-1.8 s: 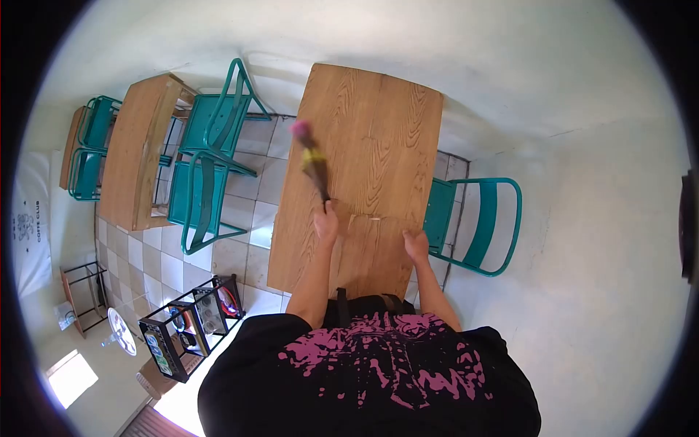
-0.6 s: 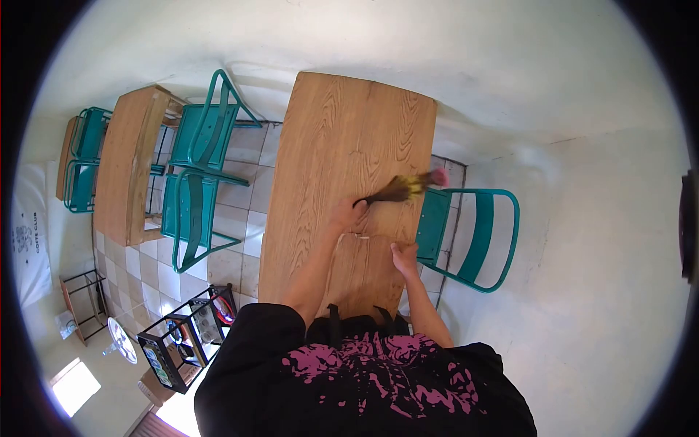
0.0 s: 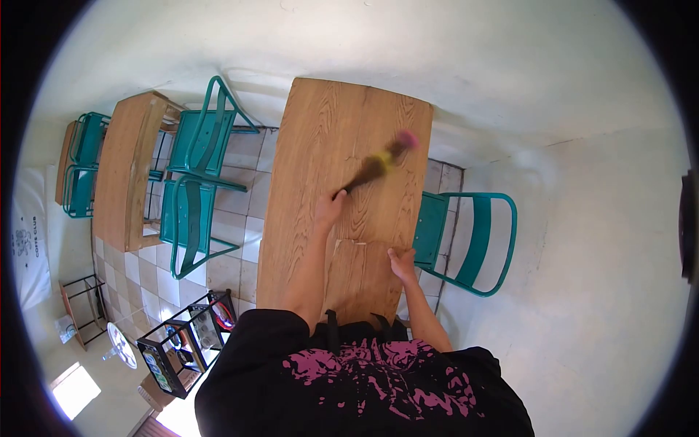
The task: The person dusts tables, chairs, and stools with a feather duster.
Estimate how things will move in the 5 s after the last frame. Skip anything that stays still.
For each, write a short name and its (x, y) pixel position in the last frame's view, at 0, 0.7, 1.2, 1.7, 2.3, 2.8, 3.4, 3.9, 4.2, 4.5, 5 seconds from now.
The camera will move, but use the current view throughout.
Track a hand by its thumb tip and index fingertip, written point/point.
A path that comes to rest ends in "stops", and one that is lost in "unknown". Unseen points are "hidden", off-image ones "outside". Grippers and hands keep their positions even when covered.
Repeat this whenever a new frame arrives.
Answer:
feather duster with pink tip: (374, 167) (410, 133) (344, 112) (370, 156) (401, 204) (410, 248) (441, 289) (434, 279) (439, 278) (446, 266) (443, 229)
teal metal chair: (446, 235) (446, 235) (446, 235) (446, 235) (446, 235) (446, 235) (447, 243) (462, 239) (468, 238) stops
left hand: (348, 194)/(345, 193) (389, 155)/(385, 156) (328, 139)/(322, 143) (339, 172)/(335, 175) (371, 223)/(369, 217) (392, 281)/(394, 283) (422, 316)/(413, 320) (415, 308)/(408, 312) (419, 306)/(419, 310) (433, 295)/(433, 295) (430, 250)/(429, 253)
right hand: (388, 251)/(406, 248) (387, 251)/(408, 249) (387, 250)/(407, 247) (387, 249)/(407, 245) (393, 256)/(406, 253) (460, 293)/(462, 295) (502, 270)/(497, 282) (522, 273)/(516, 285) (528, 272)/(522, 283) (520, 299)/(504, 291) (457, 283)/(458, 279)

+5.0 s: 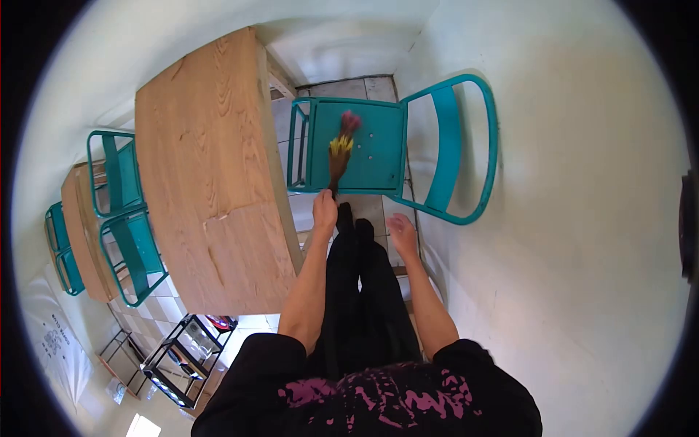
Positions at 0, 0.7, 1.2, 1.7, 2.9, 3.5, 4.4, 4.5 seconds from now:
feather duster with pink tip: (340, 155) (333, 126) (327, 125) (340, 132) (331, 155) (356, 172) (357, 207) (350, 208)
left hand: (328, 190)/(332, 192) (329, 162)/(329, 163) (340, 158)/(342, 164) (346, 169)/(346, 172) (341, 190)/(342, 193) (356, 211)/(355, 210) (351, 245)/(348, 239) (344, 245)/(340, 237)
right hand: (387, 220)/(392, 213) (370, 198)/(395, 178) (371, 200)/(395, 177) (378, 222)/(382, 214) (400, 233)/(407, 226) (397, 234)/(403, 228) (396, 230)/(397, 226) (397, 229)/(397, 225)

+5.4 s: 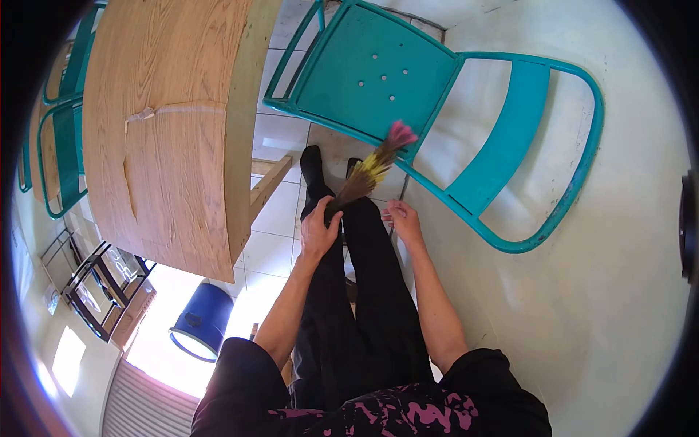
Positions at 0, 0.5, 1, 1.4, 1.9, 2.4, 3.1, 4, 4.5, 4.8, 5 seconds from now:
feather duster with pink tip: (366, 175) (326, 148) (334, 151) (336, 145) (362, 154) (379, 165) (336, 120) (375, 128) (389, 141) (344, 98) (373, 107)
left hand: (337, 209)/(334, 202) (316, 195)/(315, 197) (335, 194)/(335, 199) (323, 191)/(325, 190) (332, 195)/(330, 186) (343, 194)/(338, 186) (334, 175)/(329, 171) (344, 178)/(341, 165) (346, 166)/(341, 161) (343, 155)/(339, 152) (345, 154)/(341, 153)

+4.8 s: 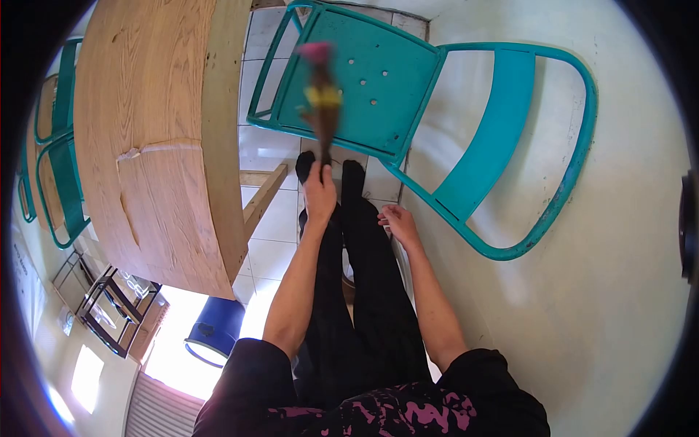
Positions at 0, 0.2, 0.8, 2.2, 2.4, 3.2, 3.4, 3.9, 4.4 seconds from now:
feather duster with pink tip: (323, 109) (354, 114) (377, 106) (384, 139) (289, 116) (299, 90) (288, 115) (295, 51) (260, 141)
left hand: (327, 167)/(324, 163) (329, 166)/(327, 164) (339, 150)/(337, 146) (334, 153)/(331, 149) (310, 171)/(309, 173) (284, 147)/(285, 146) (291, 173)/(285, 162) (298, 97)/(293, 86) (281, 184)/(276, 178)

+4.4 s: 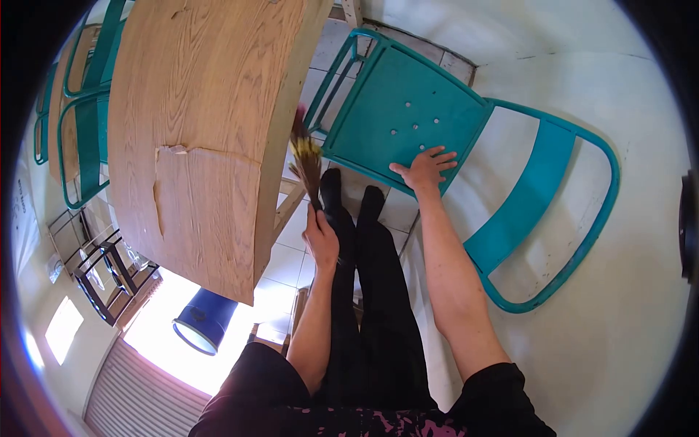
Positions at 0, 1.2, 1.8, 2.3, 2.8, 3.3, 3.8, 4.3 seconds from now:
feather duster with pink tip: (307, 162) (351, 61) (333, 79) (303, 144) (301, 154) (301, 155) (332, 94) (385, 74)
left hand: (321, 209)/(315, 200) (350, 104)/(345, 95) (334, 119)/(329, 112) (322, 180)/(317, 174) (317, 181)/(317, 177) (320, 179)/(309, 173) (346, 130)/(340, 123) (367, 121)/(364, 111)

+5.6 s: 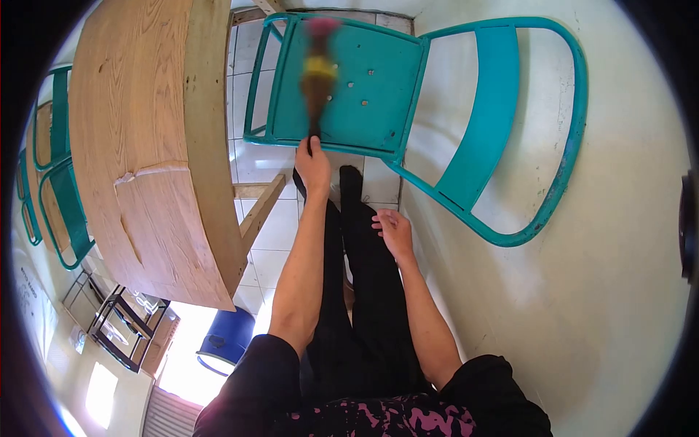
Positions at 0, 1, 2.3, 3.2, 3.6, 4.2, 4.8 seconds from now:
feather duster with pink tip: (318, 83) (312, 149) (308, 95) (345, 91) (303, 83) (319, 116) (393, 92)
teal metal chair: (398, 96) (398, 96) (394, 94) (362, 51) (363, 61) (370, 87) (374, 88)
left hand: (317, 138)/(316, 137) (324, 204)/(329, 206) (278, 144)/(274, 141) (313, 140)/(311, 135) (280, 136)/(277, 135) (302, 175)/(297, 170) (355, 131)/(353, 138)
right hand: (380, 212)/(377, 213) (381, 212)/(378, 214) (363, 148)/(365, 153) (373, 144)/(377, 136) (389, 161)/(394, 149) (390, 173)/(419, 168) (380, 167)/(419, 162)

